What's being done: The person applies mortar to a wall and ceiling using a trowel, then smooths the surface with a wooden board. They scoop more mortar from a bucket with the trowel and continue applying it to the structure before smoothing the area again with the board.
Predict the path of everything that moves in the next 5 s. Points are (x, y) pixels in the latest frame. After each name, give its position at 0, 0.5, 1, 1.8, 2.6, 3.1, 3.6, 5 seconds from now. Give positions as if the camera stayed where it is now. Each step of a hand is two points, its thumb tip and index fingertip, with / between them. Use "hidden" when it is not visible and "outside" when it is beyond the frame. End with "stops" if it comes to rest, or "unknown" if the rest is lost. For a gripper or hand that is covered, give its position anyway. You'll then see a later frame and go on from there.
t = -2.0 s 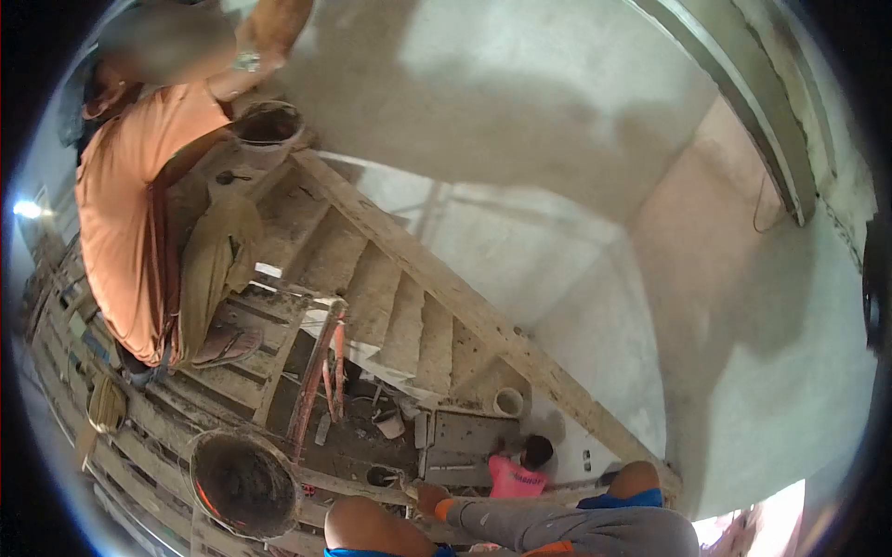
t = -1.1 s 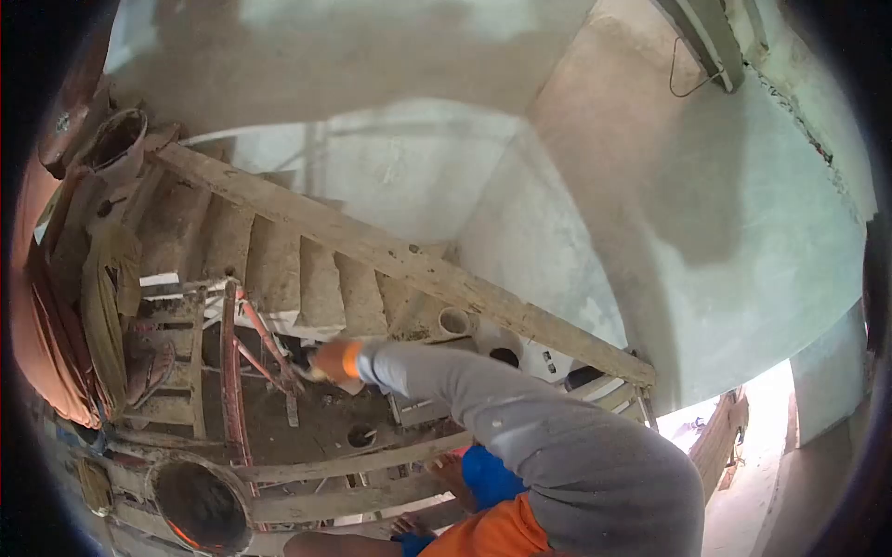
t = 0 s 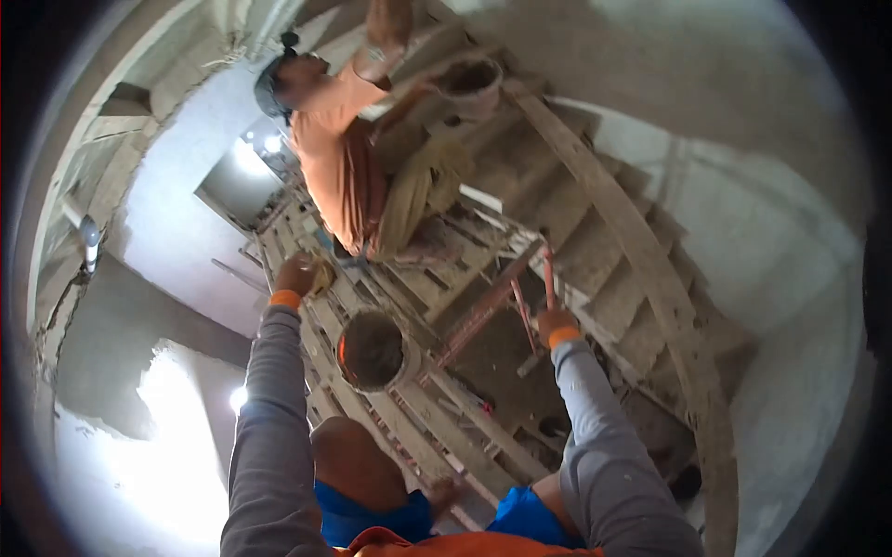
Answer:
pointed metal trowel with wooden handle: (534, 326) (589, 334) (594, 326) (486, 309) (455, 346) (475, 342) stops
mortar-caked orange bucket: (376, 351) (376, 353) (384, 349) (392, 355) (448, 332) (443, 353) stops
left hand: (317, 261)/(307, 257) (363, 316)/(348, 301) (357, 318)/(352, 318) (368, 308)/(373, 311) (419, 285)/(426, 280) (430, 300)/(420, 312) (425, 295)/(415, 310) (430, 299)/(419, 312)
right hand: (546, 329)/(546, 323) (600, 341)/(605, 333) (609, 347)/(617, 343) (513, 364)/(530, 352) (476, 392)/(506, 373) (493, 388)/(523, 372) stops

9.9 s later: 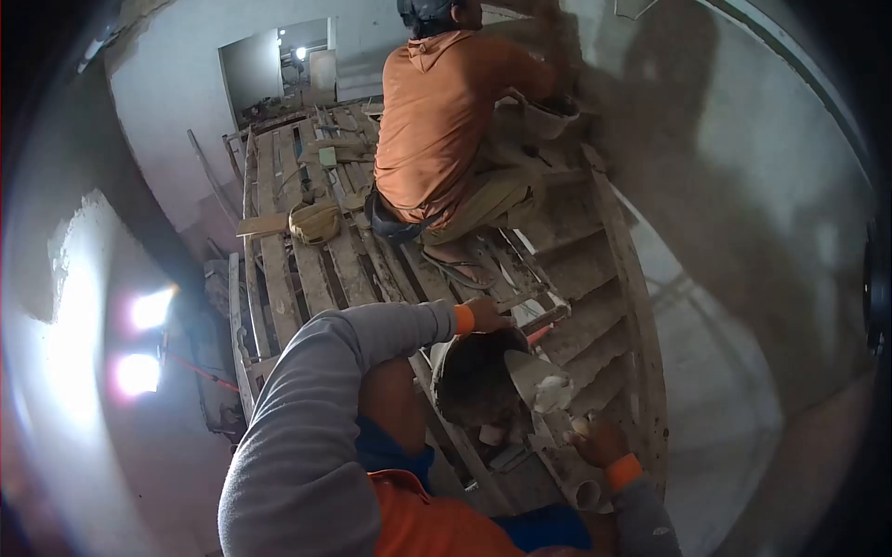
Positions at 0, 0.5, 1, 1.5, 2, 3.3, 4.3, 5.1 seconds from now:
pointed metal trowel with wooden handle: (552, 393) (498, 369) (476, 387) (468, 382) (488, 373) (475, 380) (477, 377) (475, 364)
mortar-caked orange bucket: (481, 376) (457, 353) (463, 367) (462, 364) (463, 360) (466, 359) (464, 358) (457, 364)
left hand: (515, 322)/(486, 322) (461, 316)/(477, 312) (487, 323)/(469, 320) (490, 318)/(465, 317) (488, 312)/(469, 312) (482, 319)/(461, 312) (480, 319)/(463, 319) (487, 322)/(469, 319)
right hand: (572, 436)/(588, 425) (520, 392)/(527, 384) (496, 397)/(500, 396) (498, 394)/(502, 387) (517, 385)/(521, 382) (491, 406)/(504, 398) (503, 394)/(513, 382) (503, 375)/(505, 363)

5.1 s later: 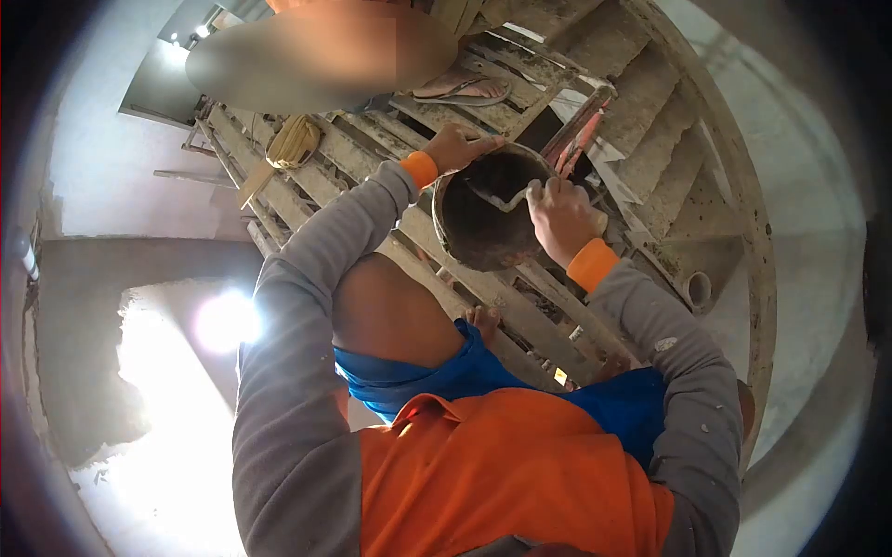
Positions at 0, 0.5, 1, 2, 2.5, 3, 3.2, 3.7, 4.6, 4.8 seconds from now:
pointed metal trowel with wooden handle: (507, 203) (540, 220) (511, 243) (542, 182) (684, 191) (729, 165) (746, 166) (758, 134) (792, 257) (784, 254)
mortar-caked orange bucket: (492, 207) (500, 209) (500, 204) (413, 142) (344, 167) (324, 207) stops
cigarette: hidden hidden hidden hidden hidden hidden hidden hidden (710, 46) (682, 255)
left hand: (500, 144)/(481, 148) (508, 148)/(485, 158) (500, 145)/(478, 153) (332, 137)/(353, 136) (282, 197)/(295, 178) (268, 261)/(280, 258) (266, 188)/(277, 188) unknown
right hand: (549, 203)/(545, 187) (581, 225)/(579, 214) (552, 253)/(554, 242) (576, 233)/(582, 214) (687, 252)/(697, 237) (735, 235)/(739, 229) (749, 237)/(759, 217) (787, 261)/(791, 243) (769, 329)/(777, 321) (763, 315)/(771, 308)

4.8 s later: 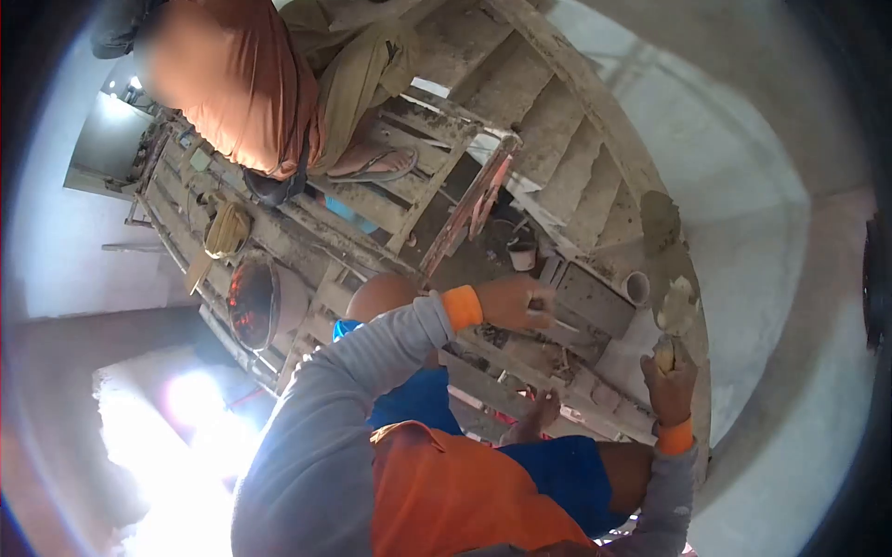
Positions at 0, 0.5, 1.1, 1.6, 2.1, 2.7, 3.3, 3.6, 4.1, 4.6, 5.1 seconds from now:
pointed metal trowel with wooden handle: (673, 299) (731, 332) (775, 399) hidden hidden hidden hidden hidden hidden hidden hidden
cigarette: (562, 324) (509, 393) (555, 355) (626, 285) (543, 214) hidden hidden hidden hidden hidden hidden
left hand: (552, 327)/(547, 312) (510, 412)/(505, 382) (405, 374)/(403, 337) (617, 324)/(601, 261) (552, 259)/(549, 235) (533, 229)/(536, 207) (550, 251)/(555, 227) (547, 256)/(550, 234) (553, 245)/(551, 227) (562, 205)/(564, 181) (567, 216)/(569, 193)
right hand: (651, 358)/(661, 350) (719, 403)/(731, 394) (752, 466)/(769, 453) unknown

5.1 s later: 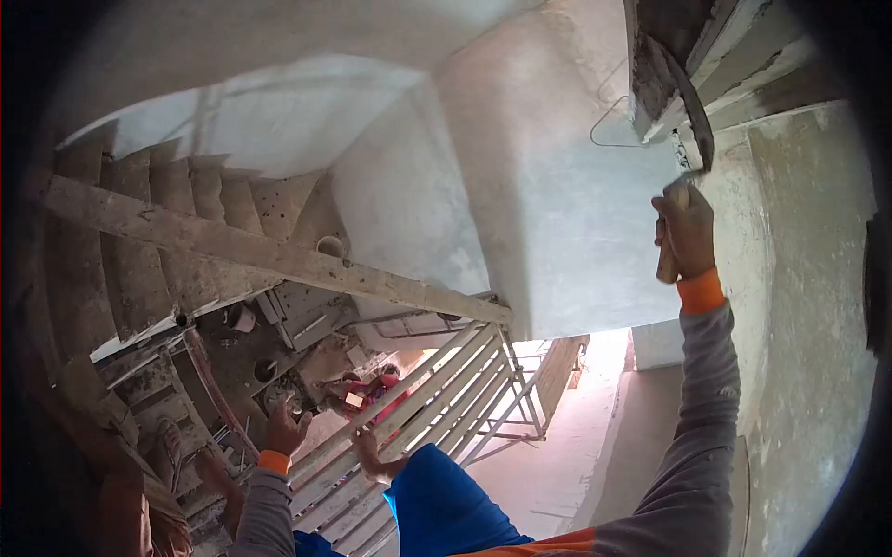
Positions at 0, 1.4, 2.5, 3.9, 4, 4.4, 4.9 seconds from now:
pointed metal trowel with wooden handle: (701, 136) (669, 153) (650, 139) (671, 105) (687, 107) (688, 134) (672, 131)
left hand: (310, 417)/(291, 395) (322, 415)/(301, 392) (328, 424)/(307, 403) (332, 419)/(311, 395) stops
right hand: (659, 201)/(665, 201) (636, 199)/(641, 203) (625, 182)/(635, 185) (650, 150)/(659, 150) (652, 150)/(664, 153) (650, 181)/(658, 187) (650, 174)/(659, 175)

